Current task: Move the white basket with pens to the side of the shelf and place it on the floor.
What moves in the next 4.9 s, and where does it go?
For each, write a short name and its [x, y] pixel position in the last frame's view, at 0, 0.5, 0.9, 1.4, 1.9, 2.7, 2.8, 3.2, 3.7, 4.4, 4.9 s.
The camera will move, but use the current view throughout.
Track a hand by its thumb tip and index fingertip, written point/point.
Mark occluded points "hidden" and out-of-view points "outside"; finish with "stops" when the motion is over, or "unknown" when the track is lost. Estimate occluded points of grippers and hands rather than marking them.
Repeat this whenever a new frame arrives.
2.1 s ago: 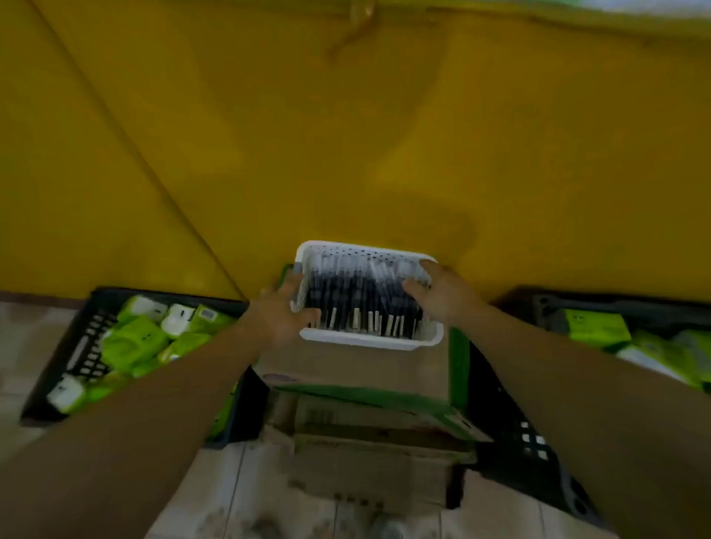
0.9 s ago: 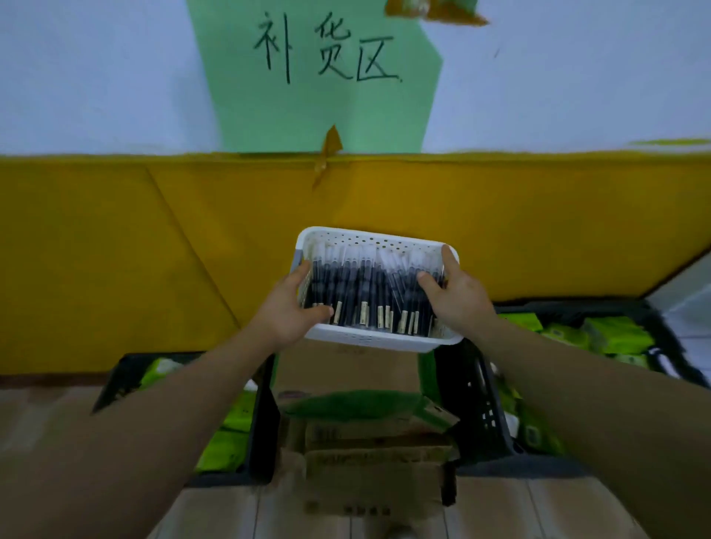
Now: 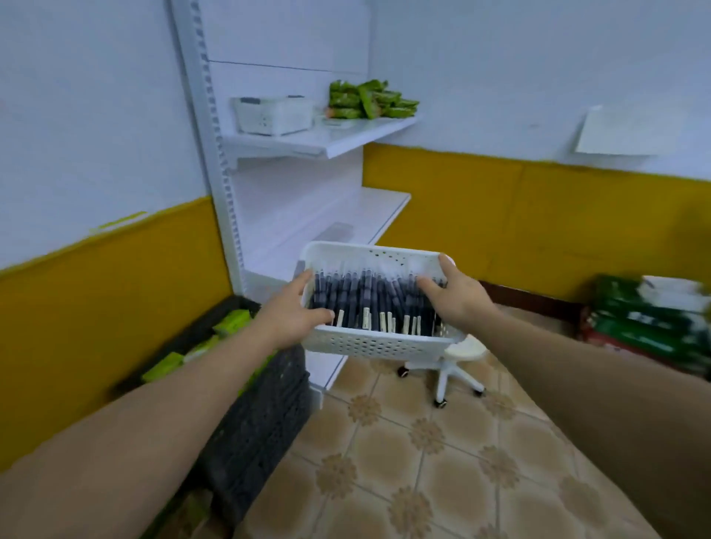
white plastic basket: [375, 300] [518, 290] [512, 248] [511, 221] [463, 201] [414, 188] [404, 188] [375, 200] [365, 246] [451, 377] [402, 398]
left hand: [334, 308]/[309, 263] [482, 286]/[465, 248] [482, 241]/[471, 214] [489, 217]/[478, 195] [444, 197]/[431, 180] [401, 187]/[385, 176] [393, 188]/[376, 176] [369, 204]/[345, 193] [380, 257]/[349, 254] [501, 392]/[510, 434] [445, 404]/[452, 446]
right hand: [420, 273]/[446, 249] [569, 267]/[595, 254] [553, 229]/[576, 222] [543, 201]/[560, 195] [485, 183]/[497, 178] [428, 171]/[434, 167] [418, 170]/[422, 165] [385, 179]/[382, 173] [359, 219]/[340, 211] [419, 347]/[379, 350] [370, 378]/[335, 387]

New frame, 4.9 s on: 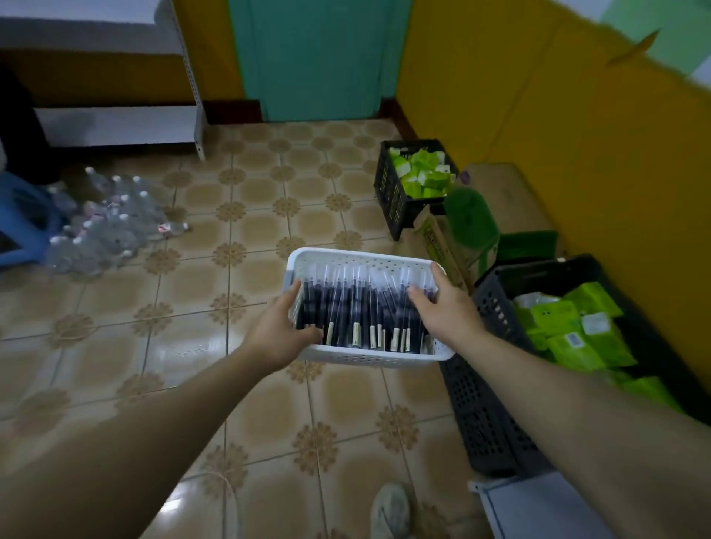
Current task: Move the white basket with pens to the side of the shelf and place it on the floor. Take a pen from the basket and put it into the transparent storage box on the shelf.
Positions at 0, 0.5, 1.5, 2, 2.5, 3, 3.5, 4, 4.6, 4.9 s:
white plastic basket: [368, 308] [381, 403] [390, 462] [382, 466] stops
left hand: [318, 328]/[296, 273] [336, 423]/[322, 369] [372, 482]/[357, 450] [367, 486]/[350, 458] [376, 473]/[362, 447] [382, 465]/[360, 454] [386, 467]/[374, 459] [382, 460]/[377, 453] stops
right hand: [412, 284]/[434, 260] [419, 388]/[443, 361] [411, 448]/[420, 428] [402, 452]/[411, 430] [397, 452]/[404, 435] [392, 454]/[402, 434] [390, 455]/[392, 454] [386, 458]/[384, 451] stops

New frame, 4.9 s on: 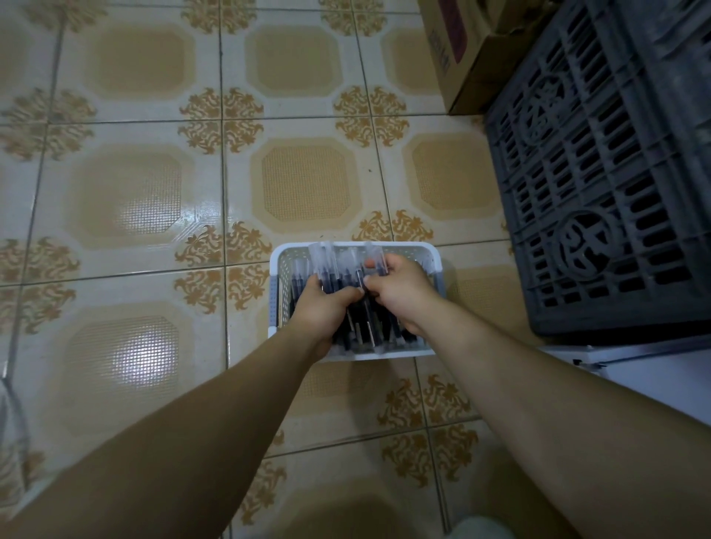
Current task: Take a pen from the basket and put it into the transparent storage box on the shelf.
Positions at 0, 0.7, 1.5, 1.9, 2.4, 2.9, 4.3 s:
bunch of black pens: [344, 293] [360, 255] hidden hidden hidden hidden hidden
left hand: [361, 293]/[350, 278] [383, 257]/[392, 240] unknown
right hand: [364, 278]/[359, 263] [394, 229]/[384, 211] unknown

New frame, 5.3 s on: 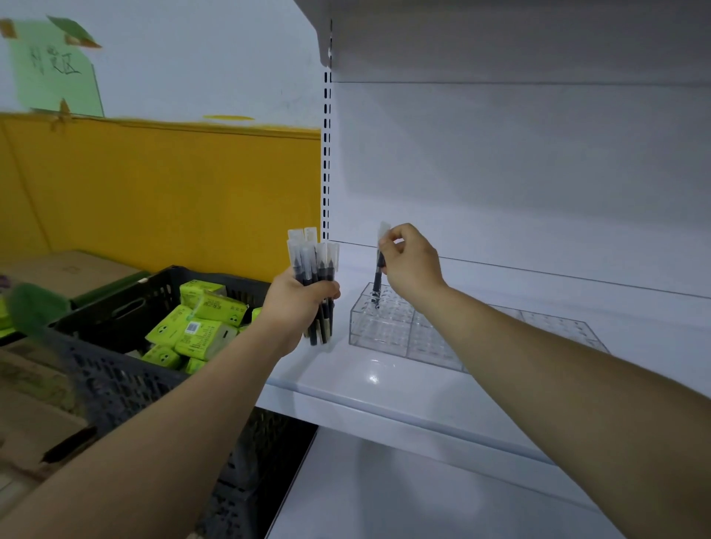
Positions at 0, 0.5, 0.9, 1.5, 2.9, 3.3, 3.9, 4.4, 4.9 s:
bunch of black pens: [314, 286] [321, 281] [316, 283] [315, 289] [310, 293] [312, 292] [310, 289] [308, 299] [309, 296]
black pen with clear cap: hidden [342, 288] [372, 254] [376, 270] hidden hidden hidden hidden hidden
black pen with clear cap: hidden hidden hidden hidden [382, 265] [375, 281] hidden hidden hidden
black pen with clear cap: hidden hidden hidden hidden hidden [331, 280] [368, 260] [374, 277] [373, 283]
right hand: [382, 235]/[383, 241] [374, 232]/[373, 241] [387, 213]/[382, 224] [376, 235]/[377, 242] [383, 229]/[390, 234] [368, 251]/[377, 259] [374, 223]/[372, 231] [375, 247]/[371, 249] [365, 256]/[378, 256]

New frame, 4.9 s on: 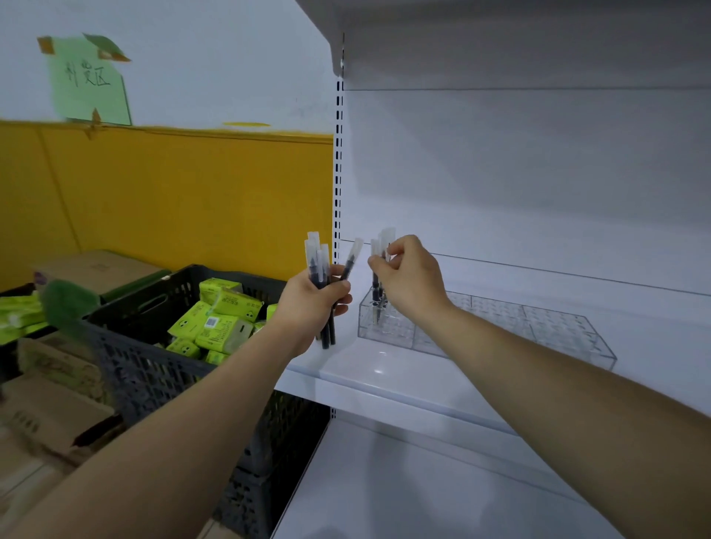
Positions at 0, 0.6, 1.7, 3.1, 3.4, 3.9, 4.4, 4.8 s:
bunch of black pens: [321, 289] [311, 291] [347, 289] [335, 293] [348, 292] [332, 297] [331, 296] [339, 294]
black pen with clear cap: [343, 278] [393, 258] hidden hidden hidden hidden hidden hidden
black pen with clear cap: hidden hidden [369, 284] [400, 269] [400, 269] [401, 269] hidden hidden
black pen with clear cap: hidden hidden hidden [351, 274] [372, 273] [412, 245] [400, 266] [399, 270]
black pen with clear cap: hidden hidden hidden hidden hidden hidden [342, 283] [357, 274]
left hand: [344, 280]/[344, 273] [330, 275]/[329, 280] [367, 272]/[377, 265] [343, 278]/[352, 265] [366, 276]/[379, 263] [349, 274]/[347, 274] [339, 273]/[351, 268] [354, 272]/[363, 269]
right hand: [373, 252]/[386, 253] [401, 213]/[399, 220] [378, 232]/[374, 242] [402, 239]/[407, 235] [381, 226]/[390, 253] [422, 206]/[415, 216] [403, 237]/[405, 238] [396, 221]/[394, 235]

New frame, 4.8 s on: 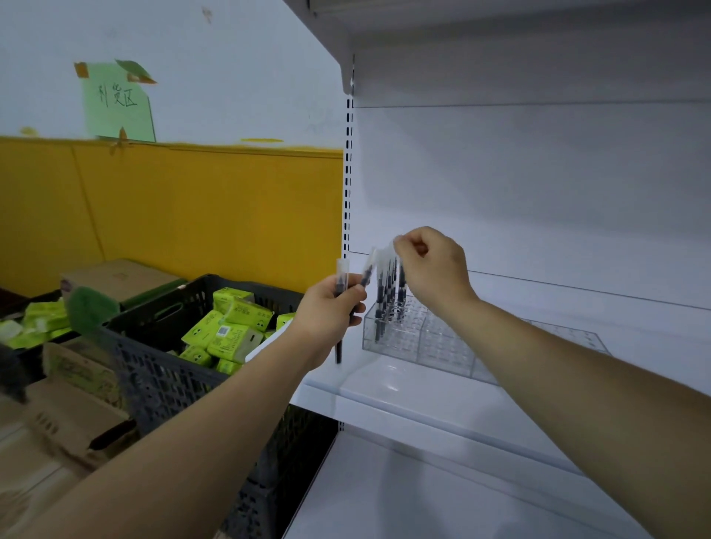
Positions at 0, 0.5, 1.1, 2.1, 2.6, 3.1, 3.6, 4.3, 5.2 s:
black pen with clear cap: [361, 287] [410, 258] [403, 281] hidden hidden hidden hidden hidden hidden
black pen with clear cap: [340, 311] [336, 311] [349, 305] [384, 283] [408, 268] [403, 283] [398, 296] hidden hidden
left hand: [358, 284]/[367, 282] [354, 282]/[363, 283] [353, 294]/[361, 282] [381, 293]/[376, 277] [365, 360]/[347, 331] [364, 361]/[347, 332] [365, 361]/[347, 332] [342, 353]/[319, 316] outside
right hand: [399, 235]/[397, 248] [426, 209]/[421, 212] [406, 247]/[404, 238] [394, 237]/[389, 250] [423, 229]/[416, 233] [412, 243]/[407, 249] [398, 267]/[400, 275] [382, 242]/[392, 227] outside/[39, 453]

